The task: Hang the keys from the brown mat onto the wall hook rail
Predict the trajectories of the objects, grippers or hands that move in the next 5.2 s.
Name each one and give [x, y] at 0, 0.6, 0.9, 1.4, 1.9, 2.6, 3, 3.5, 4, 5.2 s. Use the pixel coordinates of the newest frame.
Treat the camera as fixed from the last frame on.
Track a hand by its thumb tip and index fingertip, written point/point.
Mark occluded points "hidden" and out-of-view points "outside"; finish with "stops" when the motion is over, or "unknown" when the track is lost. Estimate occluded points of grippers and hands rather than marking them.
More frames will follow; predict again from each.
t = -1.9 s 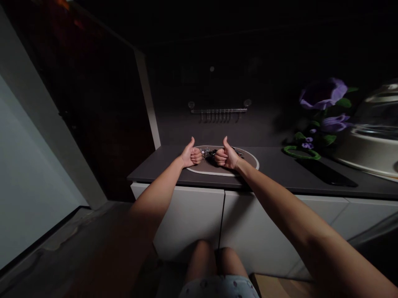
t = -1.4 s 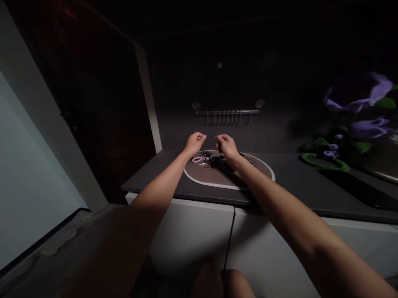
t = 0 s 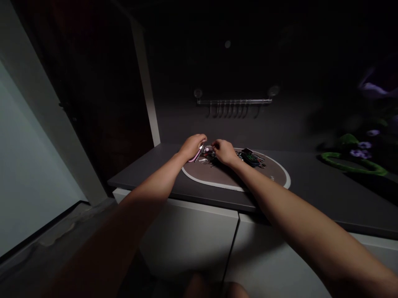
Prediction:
keys with pink loop strap: [197, 155] [201, 151] [201, 152] [204, 149] [205, 125] [205, 121] [206, 125] stops
left hand: [204, 141]/[207, 143] [203, 133]/[206, 135] [204, 133]/[207, 135] [203, 131]/[206, 132] [195, 130]/[198, 133] [195, 131]/[197, 133] [193, 130]/[197, 132] [199, 134]/[202, 135] [208, 152]/[210, 151] [205, 144]/[207, 146]
right hand: [214, 147]/[210, 146] [209, 140]/[207, 139] [209, 138]/[210, 139] [210, 136]/[212, 139] [213, 113]/[215, 116] [213, 112]/[212, 114] [213, 117]/[213, 117] [214, 122]/[215, 120] [217, 148]/[214, 145] [213, 150]/[210, 147]

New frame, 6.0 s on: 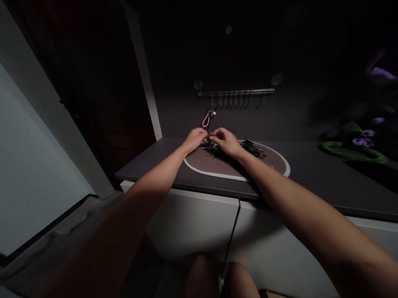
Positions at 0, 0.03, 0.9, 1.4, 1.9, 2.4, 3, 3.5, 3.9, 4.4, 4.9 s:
keys with brown strap: [208, 142] [208, 142] [210, 141] [209, 140] [209, 140] [212, 116] [212, 115] [214, 118] stops
left hand: [206, 134]/[207, 136] [206, 134]/[207, 136] [213, 133]/[213, 132] [213, 130]/[212, 131] [213, 127]/[212, 129] [203, 126]/[205, 130] [202, 125]/[205, 130] [202, 126]/[204, 130] [207, 132]/[208, 135] [213, 142]/[214, 142] [214, 147]/[216, 146]
right hand: [210, 138]/[212, 136] [210, 137]/[212, 136] [217, 129]/[216, 131] [215, 131]/[216, 132] [218, 125]/[220, 128] [220, 102]/[220, 105] [219, 101]/[219, 103] [221, 107]/[220, 108] [217, 111]/[220, 110] [217, 123]/[220, 120] [225, 139]/[222, 135]

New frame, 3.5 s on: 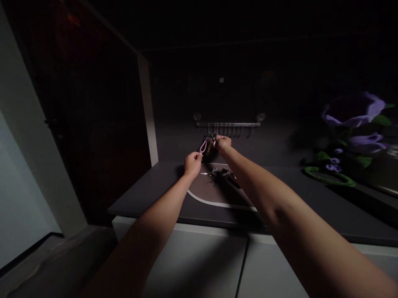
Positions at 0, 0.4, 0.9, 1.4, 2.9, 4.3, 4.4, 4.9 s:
keys with round silver tag: hidden hidden hidden [215, 177] [215, 168] [223, 144] [222, 142] [220, 141]
left hand: [201, 153]/[203, 157] [205, 159]/[207, 161] [211, 168]/[212, 168] [213, 173]/[214, 172] [215, 159]/[214, 162] [212, 156]/[212, 157] stops
right hand: [216, 136]/[216, 137] [213, 139]/[215, 138] [213, 150]/[215, 147] [223, 165]/[219, 161] [218, 165]/[215, 163] [225, 138]/[225, 141] [224, 136]/[224, 138] unknown

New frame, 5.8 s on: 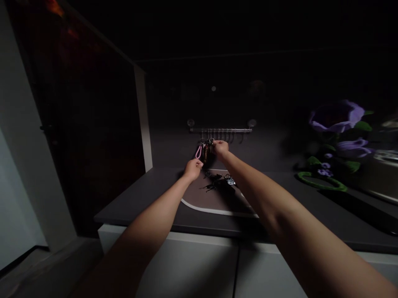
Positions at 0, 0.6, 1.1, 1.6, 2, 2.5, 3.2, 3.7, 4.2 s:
small bunch of metal keys: hidden hidden hidden [206, 175] [207, 177] [207, 177] [211, 170] [211, 171] [214, 169]
left hand: [202, 164]/[203, 166] [203, 168]/[204, 169] [205, 170]/[206, 170] [204, 173]/[208, 170] [206, 175]/[209, 175] [207, 171]/[208, 173] [212, 164]/[210, 164] [213, 163]/[212, 163] [213, 162]/[214, 161]
right hand: [212, 141]/[211, 142] [213, 148]/[213, 146] [217, 162]/[216, 160] [221, 172]/[218, 172] [218, 174]/[217, 173] [217, 174]/[215, 174] [214, 168]/[212, 168] [213, 166]/[213, 168] [216, 163]/[216, 165]

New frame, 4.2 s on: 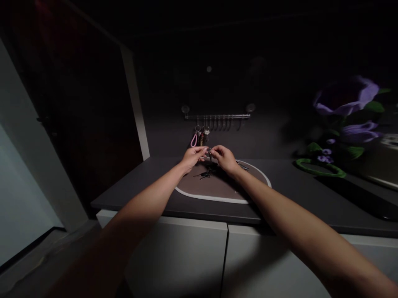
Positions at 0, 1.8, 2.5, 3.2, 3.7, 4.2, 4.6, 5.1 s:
small bunch of metal keys: [208, 156] hidden [209, 135] stops
left hand: [208, 149]/[209, 148] [205, 154]/[207, 158] [205, 156]/[206, 157] [209, 170]/[208, 171] [206, 165]/[210, 162] [207, 168]/[206, 169] [207, 161]/[204, 164] [210, 154]/[206, 159]

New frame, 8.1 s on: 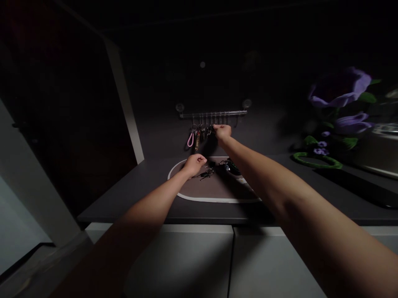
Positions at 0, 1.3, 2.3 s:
left hand: [206, 160]/[206, 162] [213, 164]/[215, 162] [212, 155]/[213, 159]

